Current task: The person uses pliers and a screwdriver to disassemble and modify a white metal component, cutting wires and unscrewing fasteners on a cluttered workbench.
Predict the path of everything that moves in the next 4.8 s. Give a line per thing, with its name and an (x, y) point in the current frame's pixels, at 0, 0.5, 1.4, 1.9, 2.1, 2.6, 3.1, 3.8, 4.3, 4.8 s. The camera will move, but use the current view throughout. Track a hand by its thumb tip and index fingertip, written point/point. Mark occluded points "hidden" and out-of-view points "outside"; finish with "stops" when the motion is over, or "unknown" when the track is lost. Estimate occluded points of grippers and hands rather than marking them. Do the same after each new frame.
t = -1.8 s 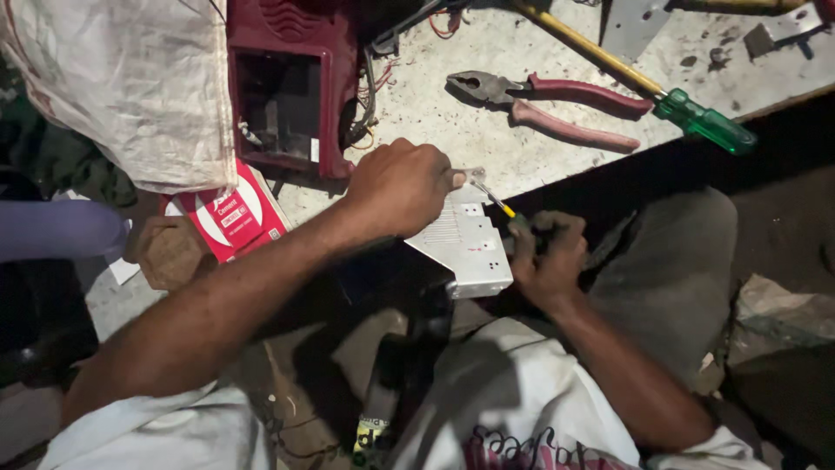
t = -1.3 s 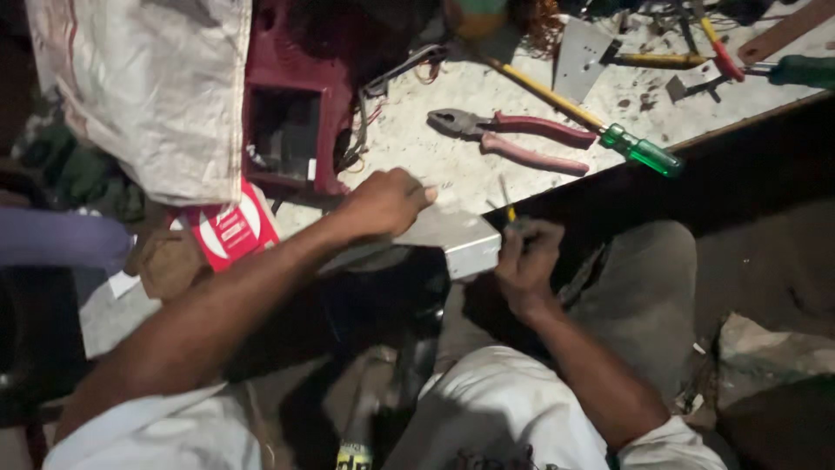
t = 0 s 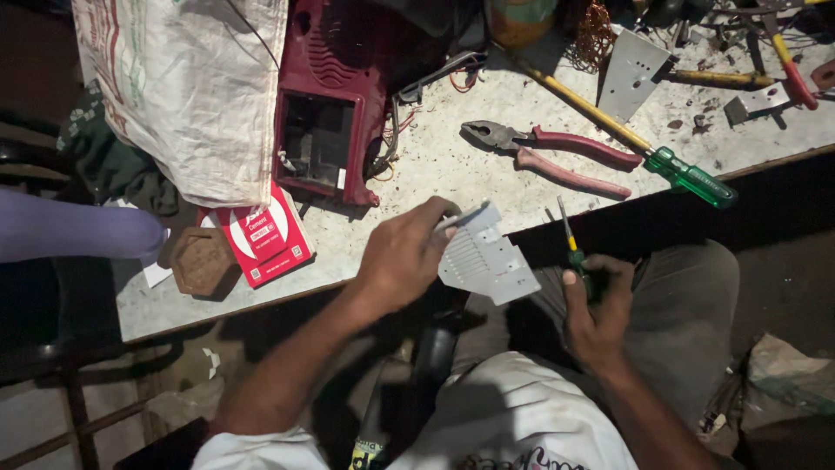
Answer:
large slotted white metal plate: (484, 256) (465, 253) (470, 248) (485, 261) (484, 265) (484, 268) (494, 283) outside outside outside
small green-handled screwdriver: (575, 253) (571, 256) (487, 167) stops
left hand: (451, 231)/(452, 209) (434, 264)/(441, 244) (422, 243)/(432, 222) (453, 275)/(435, 253) (444, 276)/(436, 273) (420, 283)/(446, 292) (441, 313)/(446, 309) (447, 234)/(442, 223) (443, 173)/(433, 171) unknown
right hand: (571, 274)/(588, 264) (562, 279)/(582, 268) (542, 270)/(543, 237) (584, 285)/(564, 251) (568, 281)/(554, 251) (572, 257)/(551, 261) (544, 278)/(550, 259) outside outside outside

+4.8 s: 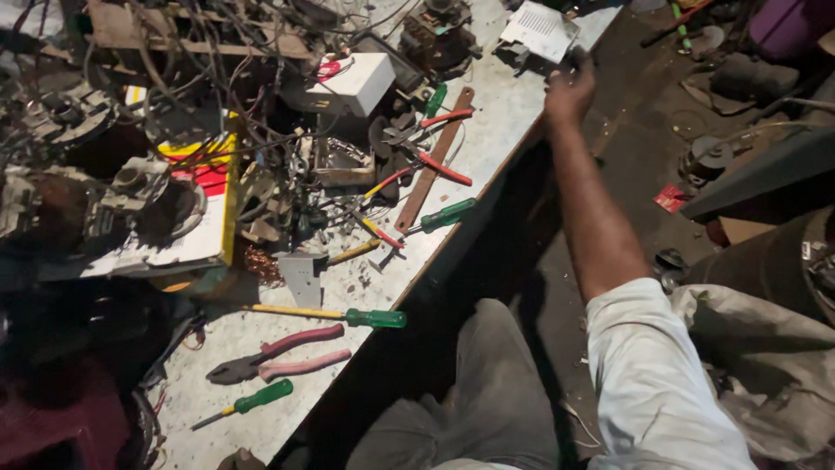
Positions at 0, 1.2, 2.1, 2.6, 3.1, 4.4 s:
pliers with red and pink handles: (269, 362) (269, 362) (269, 362) (269, 362) (262, 350) (366, 466)
small grey angled metal bracket: (301, 279) (312, 276) (256, 362) (212, 433) (223, 441) outside
right hand: (552, 57)/(570, 26) (334, 265)/(306, 254) (283, 378)/(290, 377) (315, 341)/(295, 330) (294, 358)/(262, 333) outside

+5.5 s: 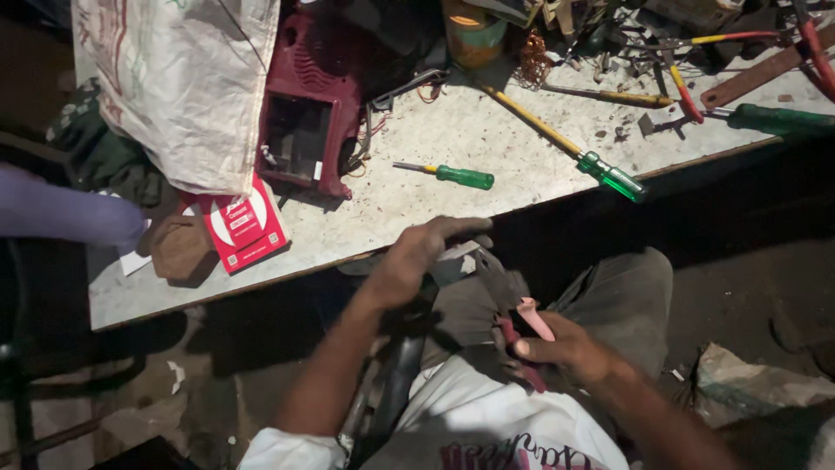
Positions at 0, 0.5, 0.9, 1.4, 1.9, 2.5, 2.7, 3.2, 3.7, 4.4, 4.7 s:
pliers with red and pink handles: (513, 307) (511, 305) (503, 314) (520, 302) (533, 204) (517, 223) (508, 240) (501, 249) (505, 249) (521, 277) (526, 284)
small grey angled metal bracket: (455, 264) (475, 254) (492, 244) (444, 224) (429, 216) (422, 212) (434, 180) (458, 186) (447, 137) (475, 219) (481, 227)
left hand: (449, 241)/(480, 230) (487, 216)/(500, 248) (478, 220)/(492, 226) (397, 182)/(437, 217) (383, 193)/(413, 209) (464, 224)/(441, 200) (480, 184)/(462, 150) (486, 191)/(482, 173) (475, 152)/(459, 118) (512, 194)/(490, 186) (498, 191)/(505, 186)
right hand: (520, 347)/(507, 344) (511, 349)/(503, 348) (497, 356)/(482, 349) (506, 345)/(492, 323) (526, 264)/(510, 250) (521, 282)/(492, 247) (515, 296)/(490, 258) (491, 298)/(479, 267) (495, 291)/(491, 260) (511, 319)/(510, 286) (516, 323)/(521, 296)

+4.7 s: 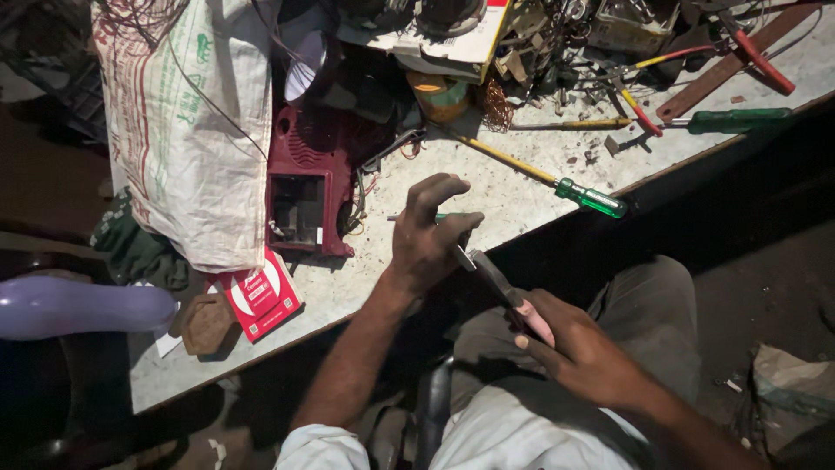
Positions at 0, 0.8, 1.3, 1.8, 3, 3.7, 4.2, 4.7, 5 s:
pliers with red and pink handles: (514, 302) (520, 311) (512, 304) (503, 320) (510, 234) (482, 245) (508, 226) (508, 305) (521, 315)
small grey angled metal bracket: (463, 256) (466, 262) (458, 245) (466, 252) (433, 246) (437, 192) (421, 172) (431, 229) (442, 233)
left hand: (473, 221)/(475, 216) (468, 230)/(483, 221) (469, 208)/(462, 176) (460, 230)/(493, 199) (401, 200)/(446, 186) (403, 141)/(446, 135) (388, 141)/(408, 128) (368, 195)/(404, 172) (369, 202)/(409, 192)
right hand: (516, 342)/(517, 315) (515, 347)/(513, 328) (521, 329)/(515, 298) (499, 354)/(493, 334) (508, 276)/(492, 265) (484, 285)/(469, 267) (513, 263)/(490, 251) (515, 348)/(501, 333) (528, 362)/(513, 351)

